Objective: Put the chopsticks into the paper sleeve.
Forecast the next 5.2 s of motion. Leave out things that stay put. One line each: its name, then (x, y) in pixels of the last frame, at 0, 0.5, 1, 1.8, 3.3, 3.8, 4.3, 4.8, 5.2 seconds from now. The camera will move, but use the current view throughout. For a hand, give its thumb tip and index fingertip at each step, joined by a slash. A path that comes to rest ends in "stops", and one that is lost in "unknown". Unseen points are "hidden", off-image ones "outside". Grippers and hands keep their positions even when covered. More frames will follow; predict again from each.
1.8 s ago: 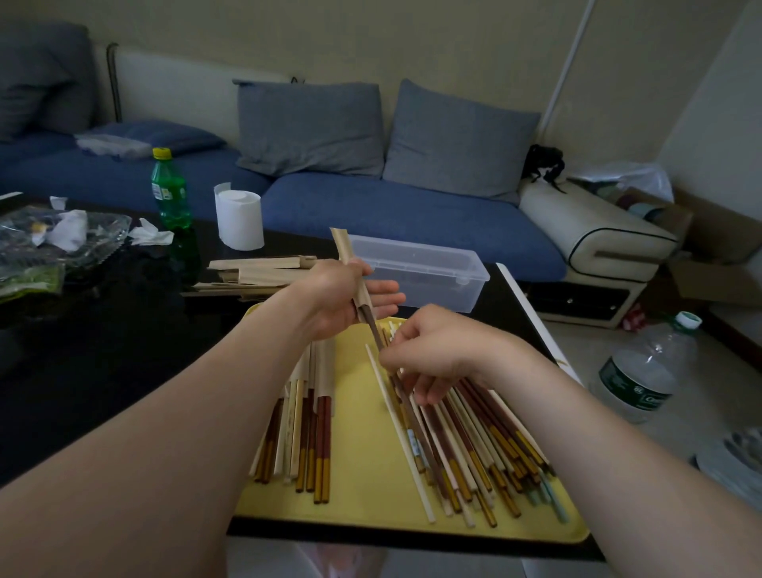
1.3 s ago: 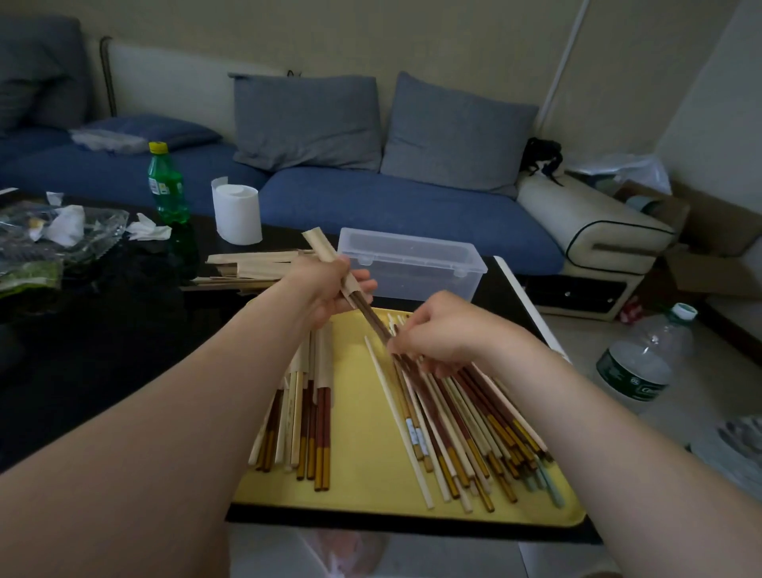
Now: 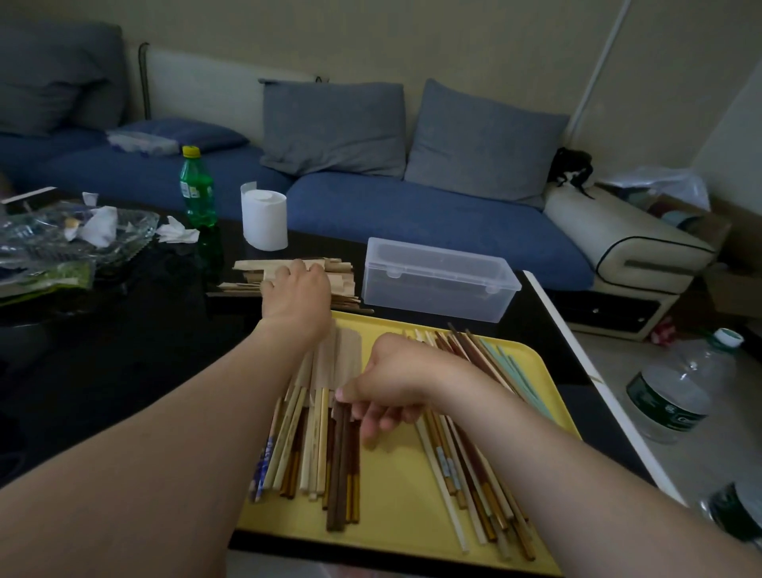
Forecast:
brown paper sleeve: (344, 364) (344, 380) stops
brown paper sleeve: hidden (307, 274) (334, 287) (384, 309) (416, 297) (430, 326) (429, 329) (430, 329) (425, 335)
cream chopstick: (436, 467) (436, 467) (436, 467) (480, 387) (455, 371) (438, 395) (435, 400) (431, 401) (423, 404)
left hand: (319, 314)/(314, 277) (323, 295)/(327, 287) (389, 269)/(387, 260) (385, 318)/(396, 300) (426, 308)/(415, 291) (436, 331)/(434, 327) (434, 333)/(432, 328) (436, 334)/(434, 329) (431, 344)/(426, 333)
right hand: (345, 392)/(356, 411) (355, 328)/(365, 354) (420, 374)/(425, 382) (440, 350)/(455, 365) (442, 363)/(454, 308) (490, 391)/(494, 380) (485, 388)/(480, 363) (479, 391)/(480, 362) (481, 379)/(479, 355)

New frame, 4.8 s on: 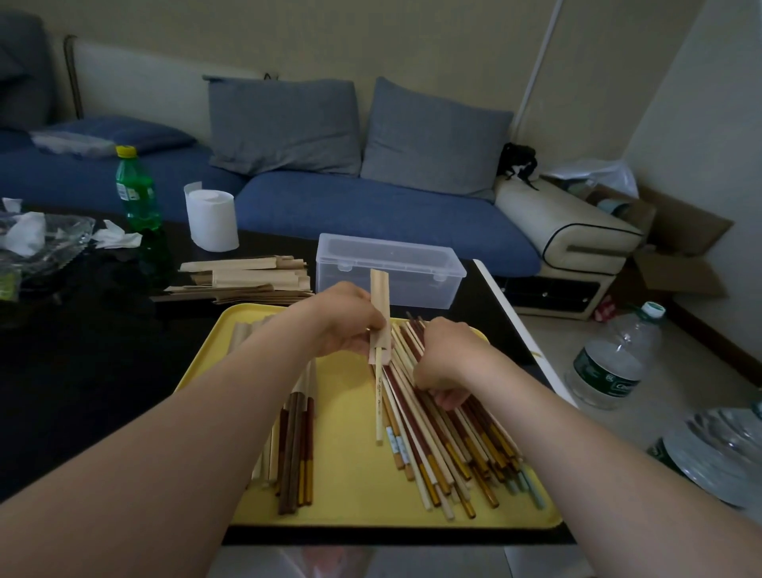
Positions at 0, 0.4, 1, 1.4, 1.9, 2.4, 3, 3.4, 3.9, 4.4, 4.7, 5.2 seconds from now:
brown paper sleeve: (380, 317) (376, 324) (371, 328) (364, 330) (355, 339) (353, 336) (354, 327) (362, 315) (360, 311) (360, 288) (345, 269) (361, 272)
cream chopstick: (379, 384) (371, 388) (366, 393) (361, 393) (340, 401) (338, 399) (346, 389) (357, 375) (363, 369) (368, 351) (364, 326) (378, 336)
cream chopstick: hidden hidden hidden hidden hidden hidden (436, 384) (432, 375) (436, 383) (426, 361) (420, 374) (407, 368)
left hand: (385, 322)/(384, 317) (381, 332)/(377, 322) (376, 336)/(370, 322) (367, 335)/(363, 325) (353, 341)/(351, 336) (356, 338)/(352, 333) (357, 326)/(350, 316) (364, 325)/(360, 319) (363, 317)/(358, 313) (365, 293)/(363, 289) (347, 268)/(351, 272) (367, 275)/(371, 275)
right hand: (428, 372)/(429, 346) (429, 361)/(427, 339) (420, 378)/(423, 352) (417, 378)/(419, 348) (405, 390)/(410, 379) (395, 390)/(403, 369) (408, 354)/(410, 361) (403, 356)/(406, 358) (410, 387)/(411, 367) (403, 334)/(398, 350) (403, 363)/(404, 383) (398, 342)/(384, 340)

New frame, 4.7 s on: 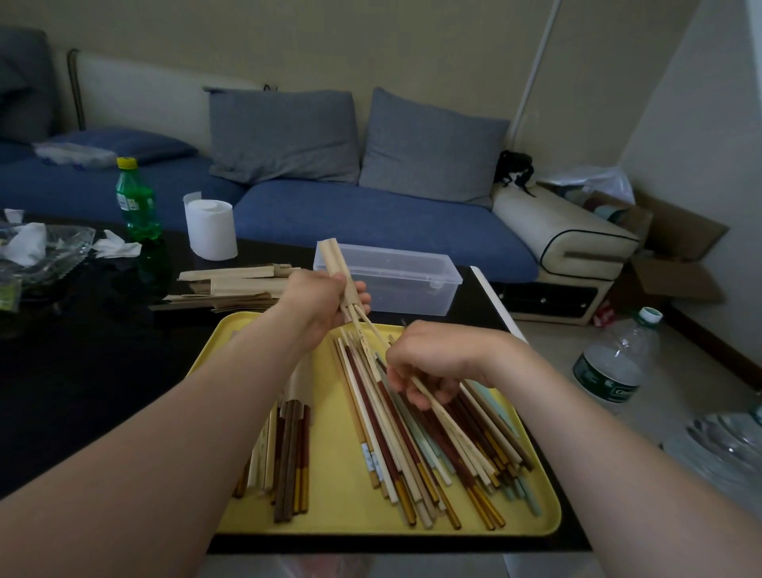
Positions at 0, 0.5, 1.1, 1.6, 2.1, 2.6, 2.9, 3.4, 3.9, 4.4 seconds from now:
brown paper sleeve: (341, 278) (356, 281) (355, 283) (357, 292) (299, 354) (282, 377) stops
cream chopstick: (360, 334) (373, 344) (373, 345) (371, 352) (309, 422) (273, 429) stops
cream chopstick: (414, 381) (402, 375) (388, 369) (378, 352) (317, 422) (281, 430) stops
brown paper sleeve: hidden hidden hidden hidden hidden hidden (253, 276) (299, 289) (349, 303) (352, 305)
red and gold chopstick: hidden hidden hidden hidden hidden hidden hidden hidden (413, 402) (422, 351)
left hand: (343, 277)/(347, 281) (362, 283)/(366, 284) (359, 285)/(360, 284) (362, 294)/(358, 297) (290, 295)/(283, 292) (270, 311)/(273, 284) (266, 299)/(270, 289) (323, 281)/(337, 250) (352, 318)/(351, 313) (361, 323)/(355, 306)
right hand: (398, 370)/(399, 391) (394, 349)/(380, 348) (384, 355)/(384, 362) (382, 332)/(378, 336) (300, 372)/(306, 374) (293, 339)/(312, 360) (313, 326)/(319, 346) (362, 341)/(366, 343) (386, 400)/(398, 380) (393, 307)/(399, 339)

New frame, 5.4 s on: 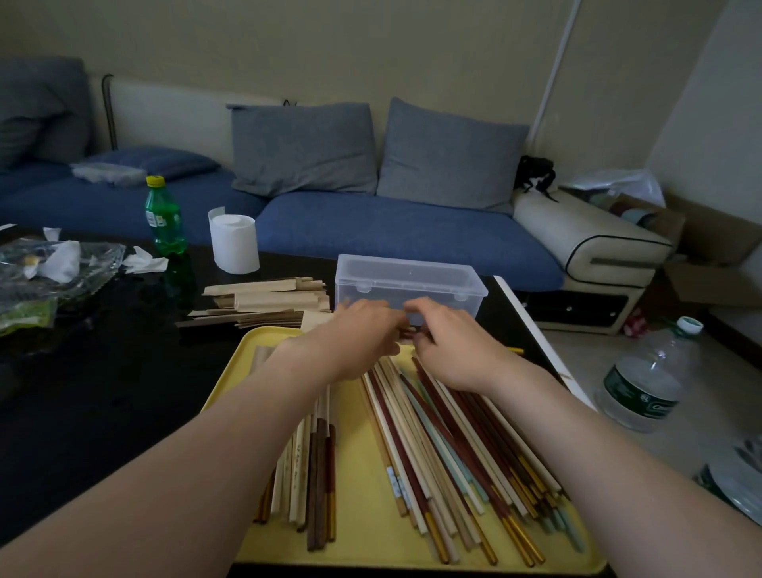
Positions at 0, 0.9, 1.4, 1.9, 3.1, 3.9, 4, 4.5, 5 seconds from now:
brown paper sleeve: (339, 323) (355, 274) (368, 282) (378, 314) (390, 301) (381, 311) (375, 336) (297, 390) (298, 402)
red and gold chopstick: (446, 341) (415, 347) (402, 347) (382, 379) (399, 376) (390, 381) (381, 396) (289, 459) (288, 457)
red and gold chopstick: hidden hidden hidden (462, 448) (412, 419) (398, 383) (390, 396) (298, 459) (297, 457)
left hand: (395, 345)/(408, 323) (376, 287)/(343, 272) (392, 306)/(383, 301) (384, 339)/(378, 330) (393, 310)/(400, 318) (388, 320)/(387, 329) (369, 314)/(363, 326) (287, 335)/(277, 298) (284, 321)/(286, 310)
right hand: (418, 337)/(402, 312) (423, 337)/(414, 355) (408, 351)/(401, 367) (436, 421)/(440, 392) (401, 348)/(411, 344) (383, 356)/(389, 358) (373, 358)/(376, 372) (297, 420)/(309, 426) (328, 341)/(327, 368)

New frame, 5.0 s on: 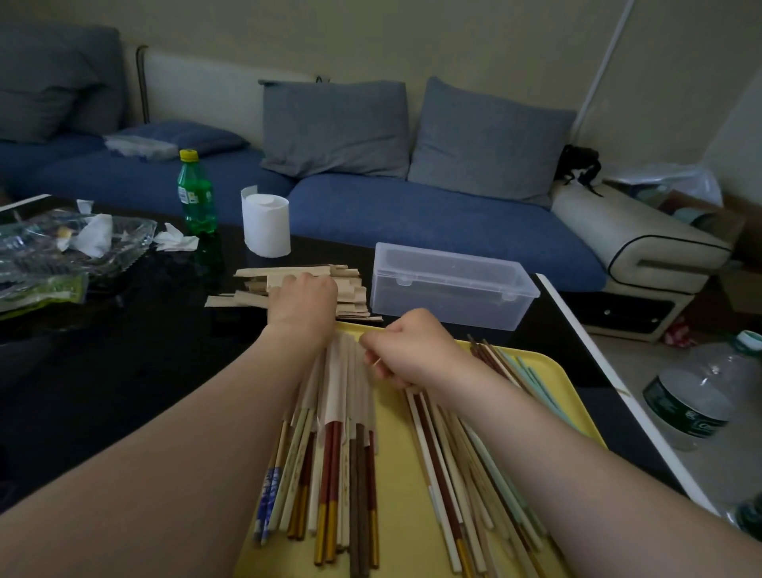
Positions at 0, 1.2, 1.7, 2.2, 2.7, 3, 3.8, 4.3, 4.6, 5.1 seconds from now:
brown paper sleeve: (298, 290) (413, 339) (391, 328) (403, 333) (399, 291) (411, 288) (411, 316) (401, 335) (391, 345) (389, 351)
light wooden chopstick: hidden (472, 454) (496, 369) (499, 381) (480, 360) (461, 361) (408, 380) (394, 401) (386, 410) (382, 411)
left hand: (318, 311)/(321, 299) (419, 352)/(416, 347) (386, 334)/(398, 313) (396, 333)/(410, 322) (417, 317)/(382, 266) (417, 290)/(406, 284) (415, 330)/(400, 309) (399, 348)/(399, 344) (386, 350)/(389, 355) (381, 360)/(385, 360)
right hand: (368, 338)/(366, 366) (459, 430)/(474, 420) (473, 359)/(485, 381) (462, 366)/(464, 381) (443, 336)/(459, 312) (450, 341)/(457, 310) (451, 420)/(460, 414) (463, 454)/(465, 400) (418, 402)/(440, 394) (435, 411)/(426, 410)

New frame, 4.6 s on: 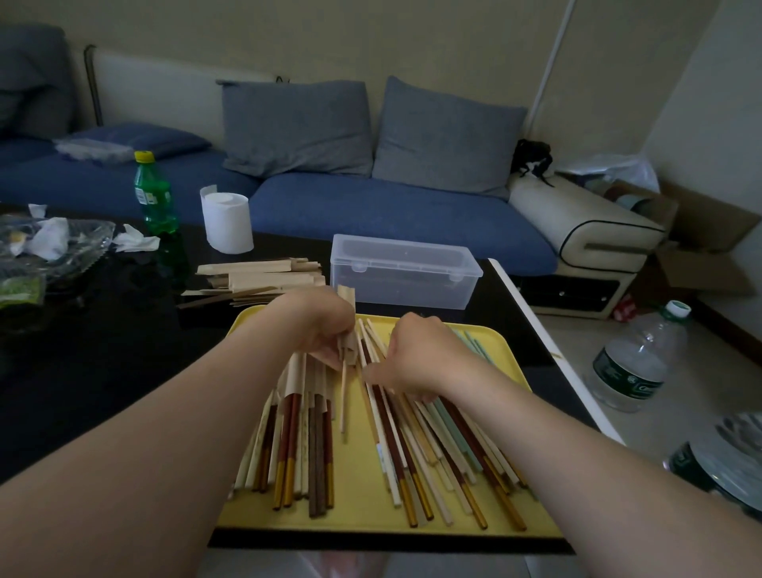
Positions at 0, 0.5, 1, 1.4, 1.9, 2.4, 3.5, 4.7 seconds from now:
brown paper sleeve: (346, 325) (346, 331) (349, 337) (351, 338) (350, 338) (349, 337) (347, 274) (377, 281)
light wooden chopstick: (344, 384) (342, 386) (341, 390) (339, 392) (338, 393) (337, 393) (353, 340) (381, 350)
light wooden chopstick: hidden hidden hidden hidden hidden (388, 431) (394, 406) (389, 362)
left hand: (342, 330)/(346, 334) (338, 339)/(343, 340) (340, 346)/(346, 356) (344, 351)/(347, 355) (342, 348)/(347, 354) (340, 349)/(344, 362) (350, 284)/(345, 284) (381, 297)/(377, 294)
right hand: (370, 372)/(391, 364) (386, 380)/(379, 380) (385, 393)/(389, 388) (397, 393)/(411, 384) (399, 395)/(400, 377) (382, 404)/(392, 383) (381, 383)/(391, 395) (380, 328)/(398, 296)

